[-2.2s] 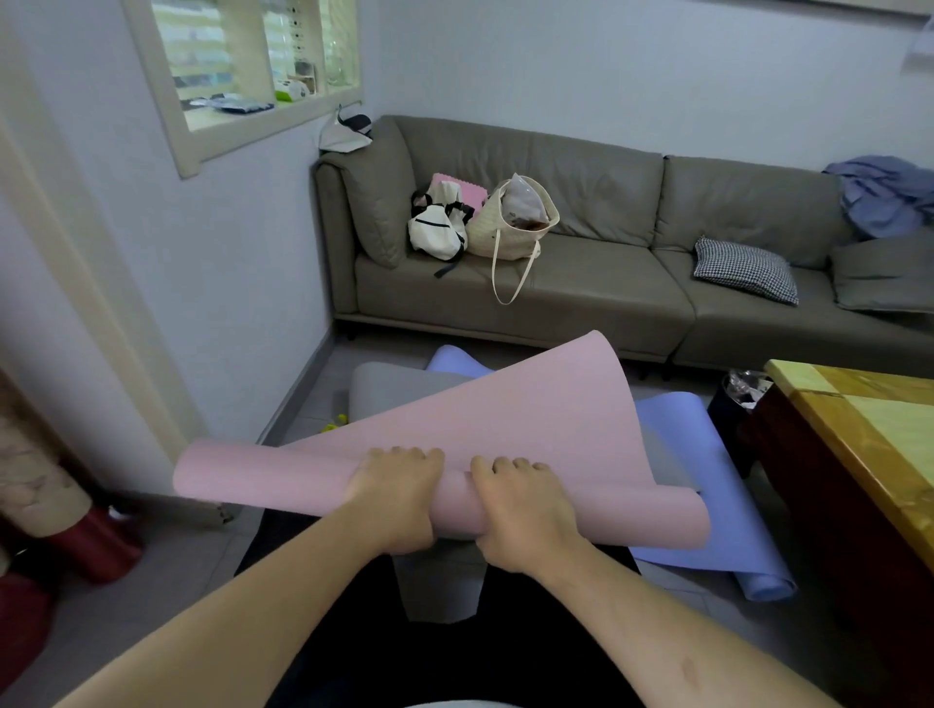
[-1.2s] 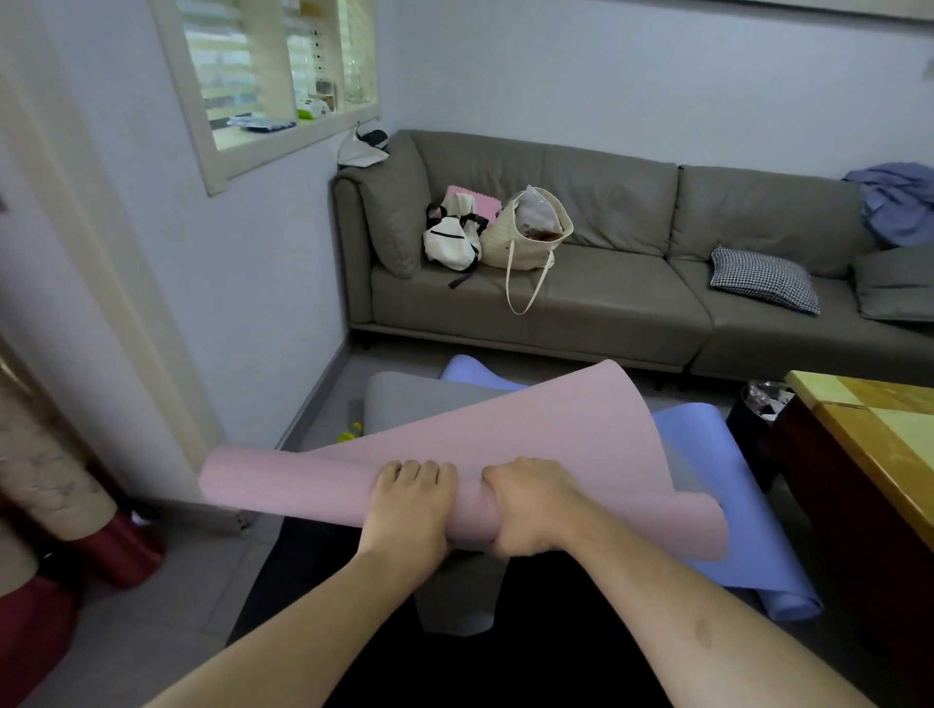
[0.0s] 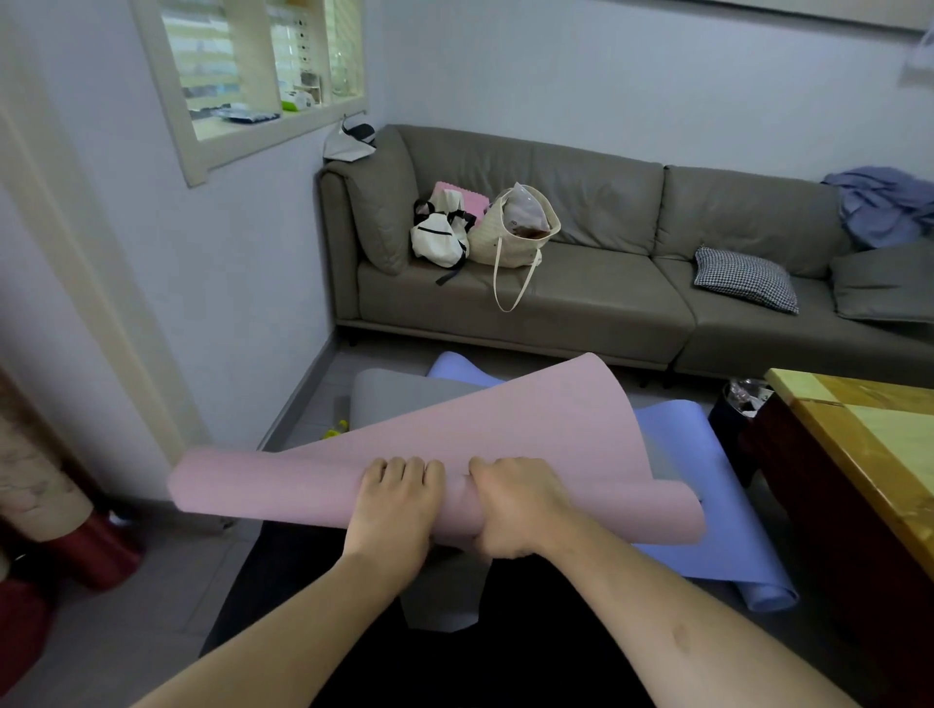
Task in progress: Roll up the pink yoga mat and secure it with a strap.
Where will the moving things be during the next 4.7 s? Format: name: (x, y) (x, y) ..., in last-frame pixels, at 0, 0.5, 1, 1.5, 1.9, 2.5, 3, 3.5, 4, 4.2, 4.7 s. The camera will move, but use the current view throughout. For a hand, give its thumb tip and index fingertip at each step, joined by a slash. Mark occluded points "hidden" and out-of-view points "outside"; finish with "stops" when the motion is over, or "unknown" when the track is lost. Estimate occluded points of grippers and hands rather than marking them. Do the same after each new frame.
left hand: (394, 560)/(414, 502) (420, 532)/(425, 479) (414, 519)/(425, 474) (418, 541)/(416, 491) (424, 553)/(414, 506) (424, 539)/(428, 479) (430, 561)/(429, 503) (436, 549)/(429, 488) (433, 541)/(430, 483) (433, 522)/(434, 477) (426, 521)/(430, 472)
right hand: (478, 532)/(482, 484) (497, 553)/(490, 494) (482, 522)/(482, 476) (475, 549)/(484, 492) (482, 544)/(483, 492) (469, 536)/(478, 481) (480, 547)/(480, 492) (475, 545)/(478, 489) (483, 539)/(481, 486) (483, 535)/(482, 484) (487, 529)/(480, 476)

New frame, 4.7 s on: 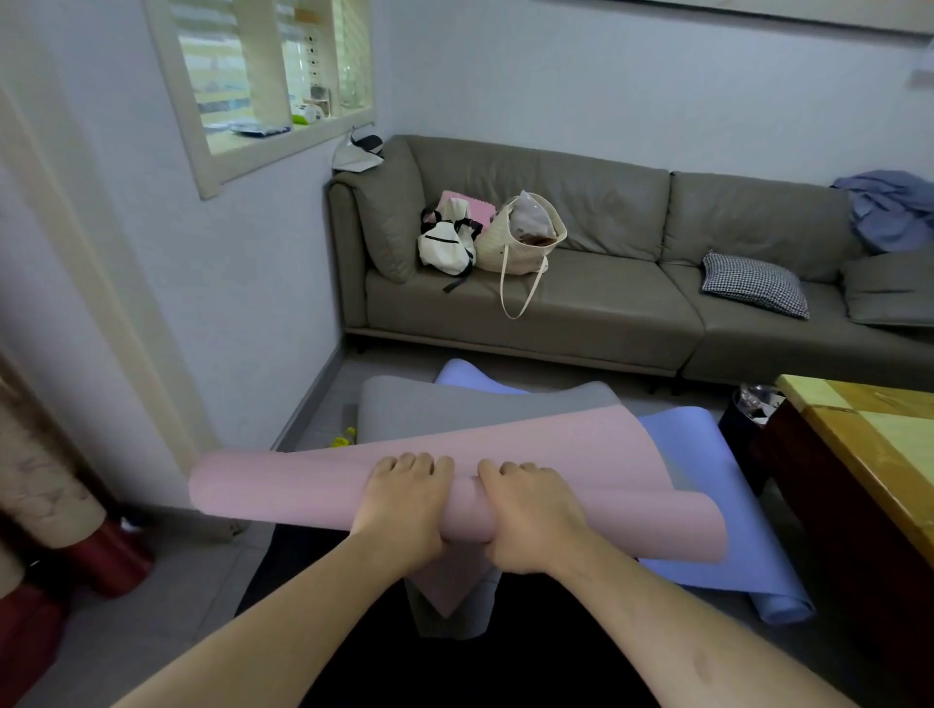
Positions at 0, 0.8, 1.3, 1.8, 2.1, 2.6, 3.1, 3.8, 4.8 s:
left hand: (435, 529)/(439, 480) (429, 516)/(438, 472) (440, 538)/(440, 480) (447, 525)/(440, 470) (445, 525)/(442, 472) (438, 529)/(441, 473) (434, 524)/(439, 476) (444, 521)/(444, 470) (451, 542)/(450, 476)
right hand: (496, 537)/(489, 484) (501, 523)/(496, 476) (503, 555)/(500, 485) (506, 534)/(499, 487) (507, 567)/(504, 487) (517, 530)/(503, 486) (506, 532)/(494, 477) (495, 532)/(492, 483) (503, 538)/(489, 488)

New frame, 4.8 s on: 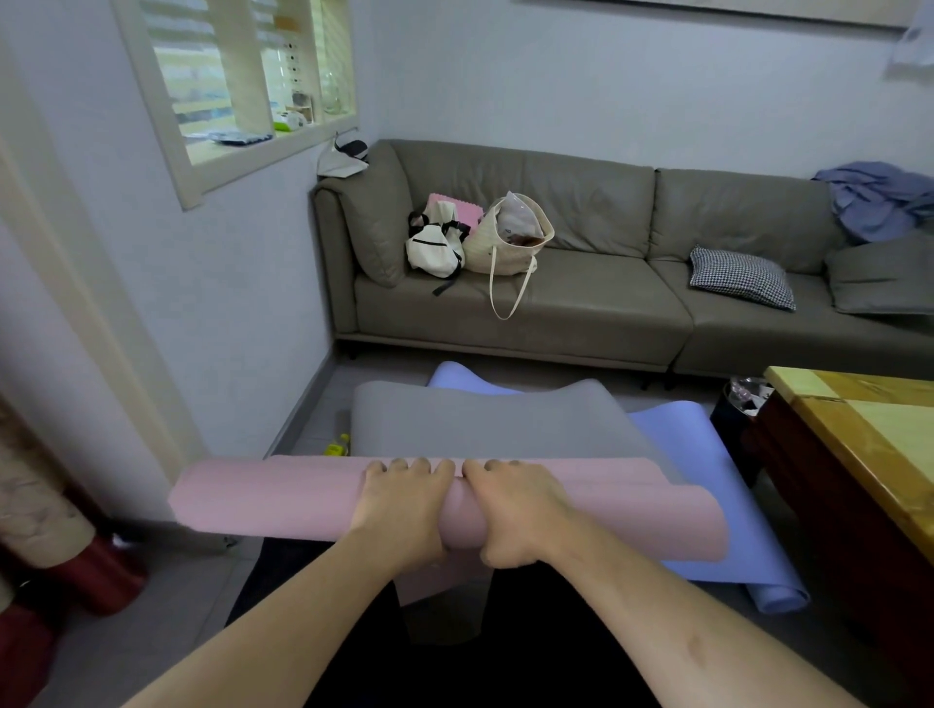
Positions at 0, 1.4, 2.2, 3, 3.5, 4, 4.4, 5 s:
left hand: (442, 546)/(440, 480) (439, 537)/(436, 478) (440, 548)/(437, 481) (439, 538)/(443, 467) (438, 548)/(440, 482) (446, 550)/(443, 479) (446, 542)/(441, 478) (448, 528)/(445, 468)
right hand: (493, 540)/(479, 490) (472, 553)/(466, 470) (475, 558)/(465, 477) (499, 535)/(479, 469) (493, 546)/(483, 485) (489, 549)/(479, 484) (474, 562)/(474, 468) (473, 550)/(472, 466)

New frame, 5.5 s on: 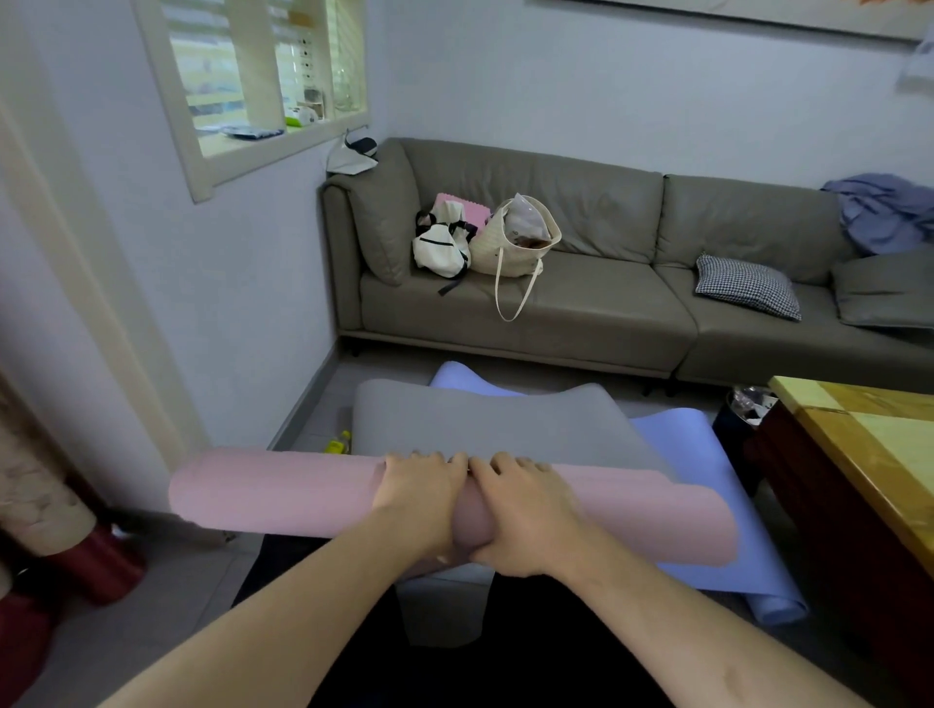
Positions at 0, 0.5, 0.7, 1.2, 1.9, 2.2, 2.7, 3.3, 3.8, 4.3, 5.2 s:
pink yoga mat: (467, 511) (470, 504) (463, 505) (464, 499) (460, 502) (462, 499) (454, 502) (460, 498) (452, 498) (456, 496) (448, 502)
left hand: (446, 539)/(450, 471) (446, 536)/(452, 464) (448, 542)/(445, 473) (448, 535)/(445, 471) (433, 539)/(435, 468) (430, 536)/(437, 466) (436, 552)/(435, 486) (437, 538)/(447, 473) (435, 547)/(441, 483) (430, 536)/(440, 473) (437, 557)/(429, 493)
right hand: (472, 555)/(474, 472) (476, 538)/(480, 471) (488, 554)/(483, 466) (486, 553)/(484, 466) (490, 547)/(487, 470) (490, 538)/(485, 470) (495, 556)/(485, 476) (487, 548)/(479, 474) (492, 550)/(479, 470) (484, 533)/(474, 465) (475, 553)/(475, 473)

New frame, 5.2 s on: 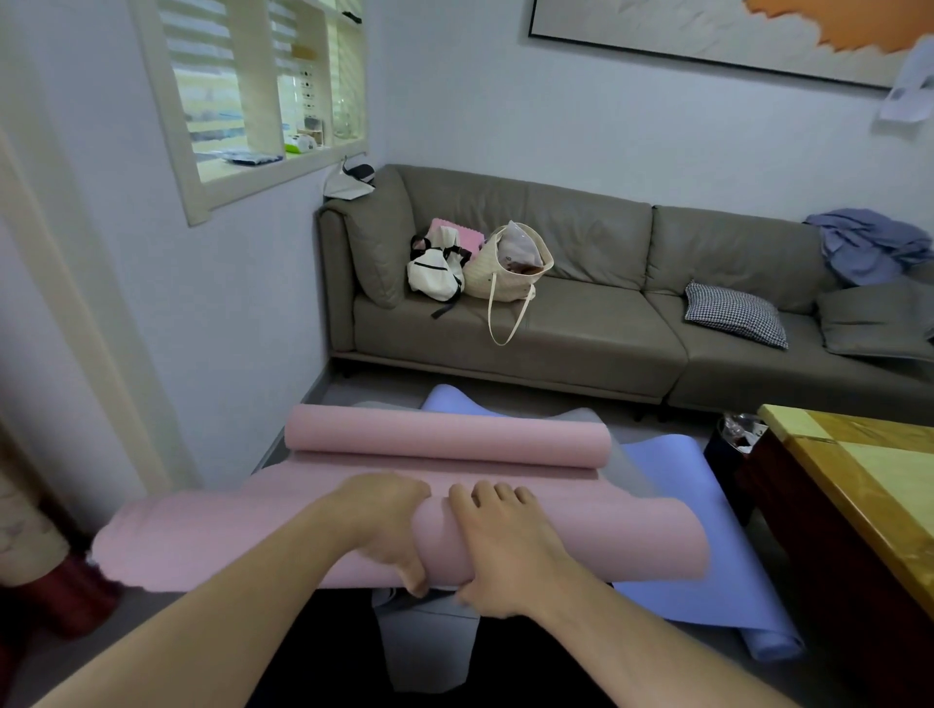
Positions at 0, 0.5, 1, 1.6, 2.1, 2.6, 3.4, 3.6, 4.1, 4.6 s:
pink yoga mat: (435, 536) (444, 530) (447, 524) (439, 529) (443, 530) (446, 520) (442, 521) (443, 519) (439, 518) (445, 530)
left hand: (422, 595)/(416, 526) (425, 579)/(430, 503) (416, 567)/(425, 500) (417, 581)/(418, 510) (423, 574)/(429, 497) (414, 560)/(424, 474) (412, 570)/(423, 488) (415, 561)/(427, 480) (419, 566)/(422, 489) (425, 585)/(434, 496)
right hand: (461, 590)/(463, 505) (463, 584)/(460, 490) (484, 585)/(470, 506) (474, 585)/(470, 505) (467, 571)/(461, 492) (480, 560)/(462, 483) (484, 566)/(469, 487) (480, 564)/(467, 490) (486, 563)/(464, 480) (476, 580)/(465, 505)

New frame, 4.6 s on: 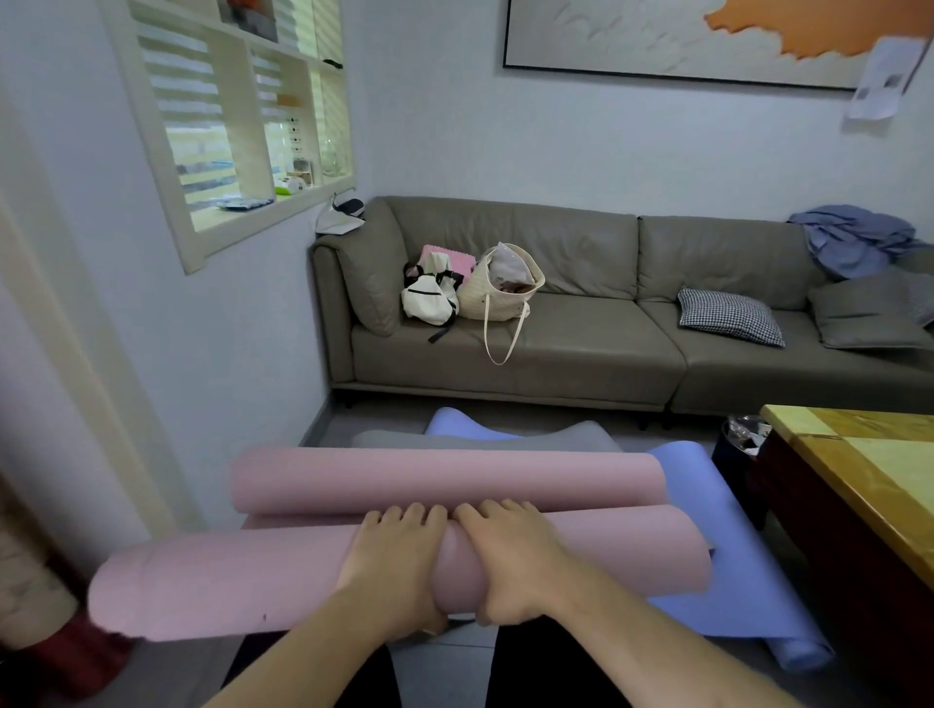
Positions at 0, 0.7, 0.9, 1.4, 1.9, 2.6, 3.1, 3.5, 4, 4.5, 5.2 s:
left hand: (434, 617)/(438, 524) (430, 600)/(437, 512) (433, 602)/(438, 515) (427, 606)/(434, 521) (425, 609)/(433, 524) (434, 608)/(429, 532) (421, 611)/(438, 518) (463, 605)/(439, 528) (439, 507)/(425, 523) (452, 504)/(427, 476) (447, 619)/(439, 520)
right hand: (485, 608)/(469, 532) (483, 601)/(466, 522) (477, 604)/(465, 520) (469, 515)/(465, 517) (470, 498)/(470, 505) (489, 610)/(477, 518) (453, 573)/(470, 521) (471, 491)/(485, 444) (479, 508)/(483, 497) (479, 626)/(468, 516) (479, 606)/(469, 525)

